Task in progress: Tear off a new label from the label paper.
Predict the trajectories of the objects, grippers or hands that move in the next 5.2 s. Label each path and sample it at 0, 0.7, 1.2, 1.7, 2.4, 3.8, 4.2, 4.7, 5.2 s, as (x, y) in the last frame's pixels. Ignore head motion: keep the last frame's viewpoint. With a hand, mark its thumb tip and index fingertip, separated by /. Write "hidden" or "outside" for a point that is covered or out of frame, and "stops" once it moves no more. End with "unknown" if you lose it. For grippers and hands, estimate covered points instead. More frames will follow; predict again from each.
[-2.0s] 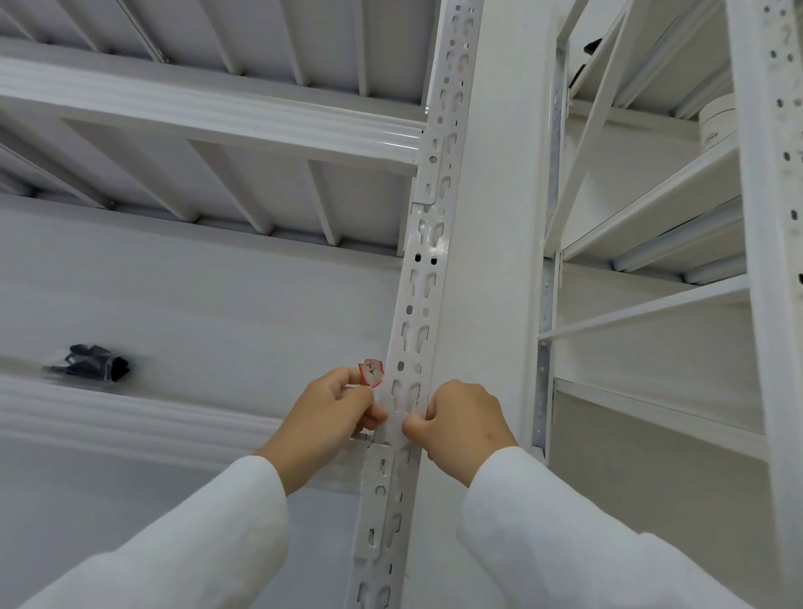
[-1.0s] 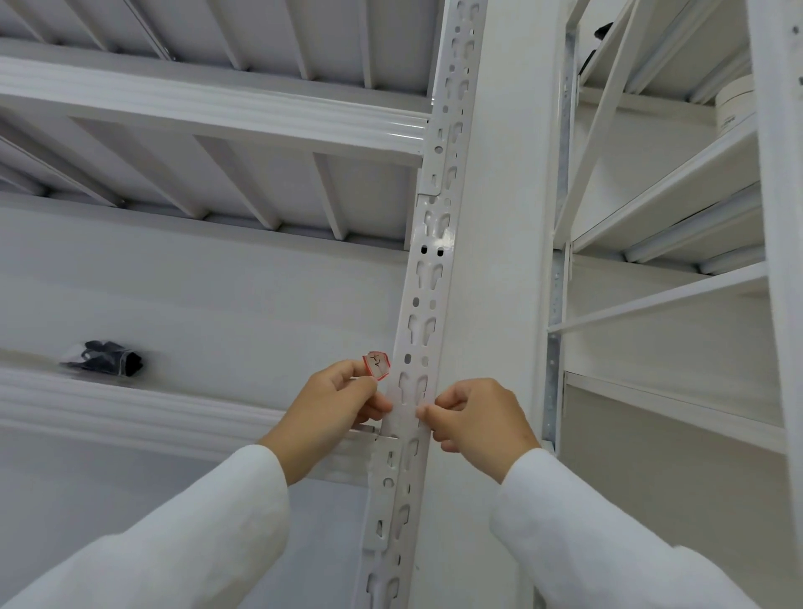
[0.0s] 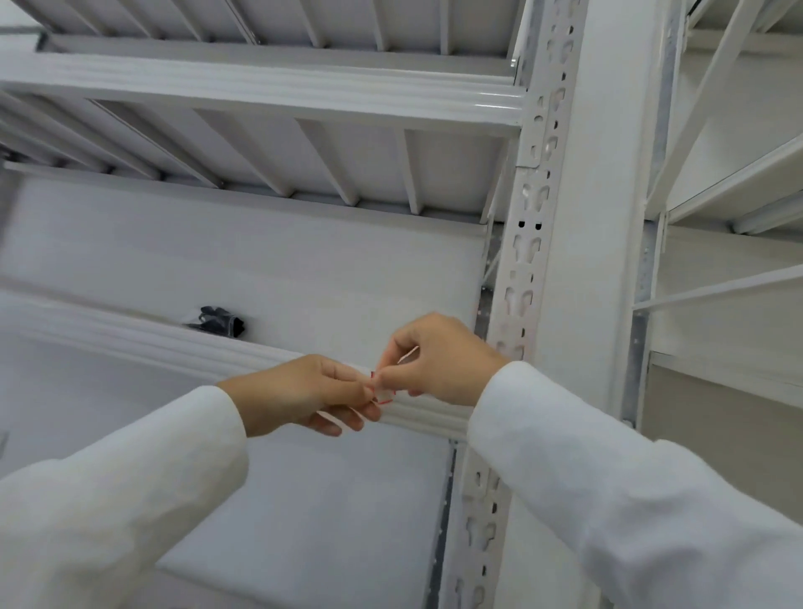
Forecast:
left hand: (381, 396)/(389, 411) (162, 526)/(155, 540) (156, 597)/outside (162, 594)/(168, 606) (170, 605)/outside (244, 598)/(250, 607) (246, 597)/(252, 608) (256, 598)/outside (261, 604)/outside
right hand: (372, 381)/(379, 385) (179, 552)/(166, 560) outside outside outside outside outside outside outside

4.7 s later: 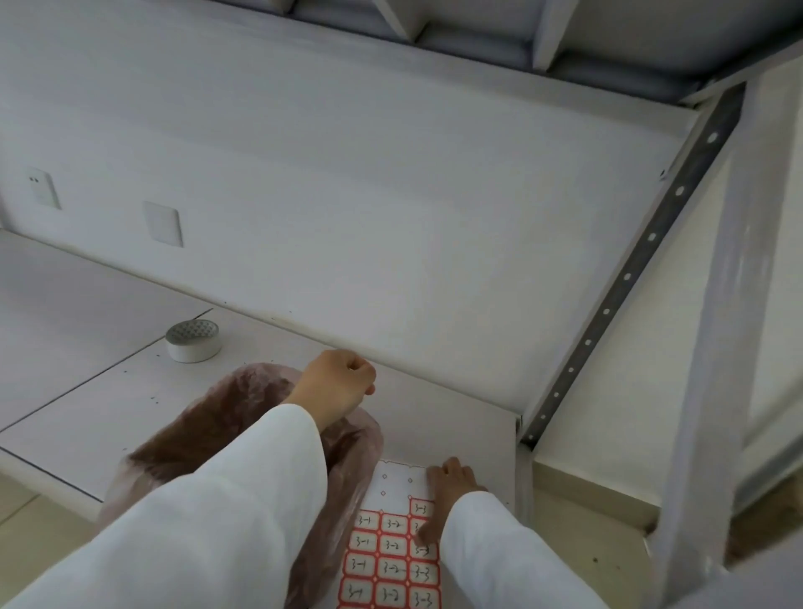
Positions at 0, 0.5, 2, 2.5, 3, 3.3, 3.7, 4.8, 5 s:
sheet of red-bordered labels: (391, 550) (394, 554) (452, 474) (439, 475) (423, 470) (422, 476) (454, 524) (415, 544) hidden
new red-bordered 3-3 label: (422, 507) (423, 516) (395, 387) (398, 383) (393, 383) (396, 367) (385, 373) (405, 346) (445, 286)
left hand: (367, 363)/(375, 378) (374, 370)/(383, 383) (394, 359)/(403, 379) (408, 358)/(403, 370) (396, 353)/(392, 377) (386, 350)/(382, 370) (373, 358)/(378, 377) (361, 370)/(371, 394) (392, 331)/(397, 361)
right hand: (416, 535)/(428, 469) (418, 543)/(427, 467) (398, 377)/(380, 370) (405, 350)/(399, 365) (397, 365)/(392, 370) (414, 387)/(414, 392) (476, 448)/(476, 453) (410, 345)/(406, 345) (461, 281)/(437, 281)

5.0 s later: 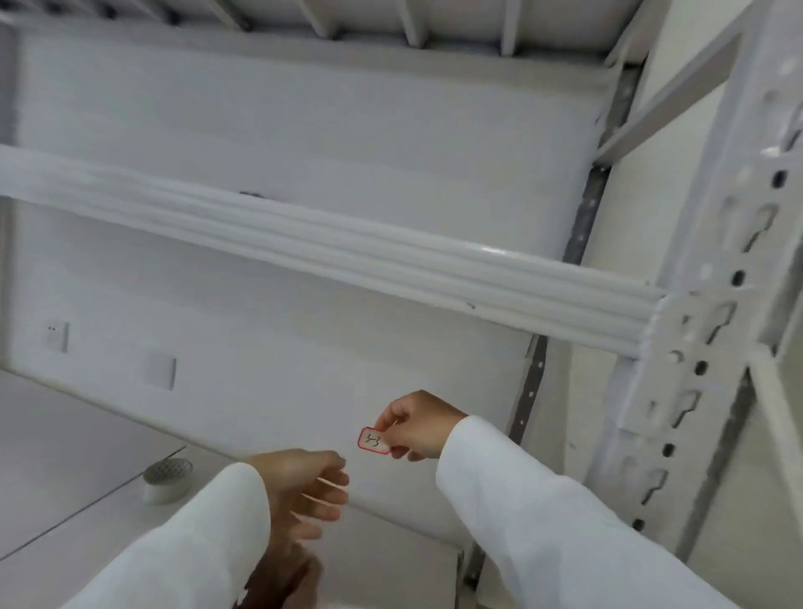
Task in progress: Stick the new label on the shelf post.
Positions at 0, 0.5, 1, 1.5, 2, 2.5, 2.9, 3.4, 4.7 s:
new red-bordered 3-3 label: (374, 441) (549, 408) outside outside (755, 263) (758, 257) (750, 262) (741, 261) (749, 264)
left hand: (344, 468)/(346, 490) (472, 346)/(460, 382) (678, 228)/(686, 245) (671, 242)/(704, 246) (705, 279)/(692, 264) (787, 252)/(692, 270) (737, 263)/(692, 269) (734, 244)/(676, 268) (691, 259)/(660, 269)
right hand: (384, 437)/(371, 436) (556, 386)/(540, 393) outside (794, 240)/outside (761, 247)/outside (752, 237)/(792, 196) (746, 243)/outside (720, 255)/(712, 255) (773, 294)/(750, 273)

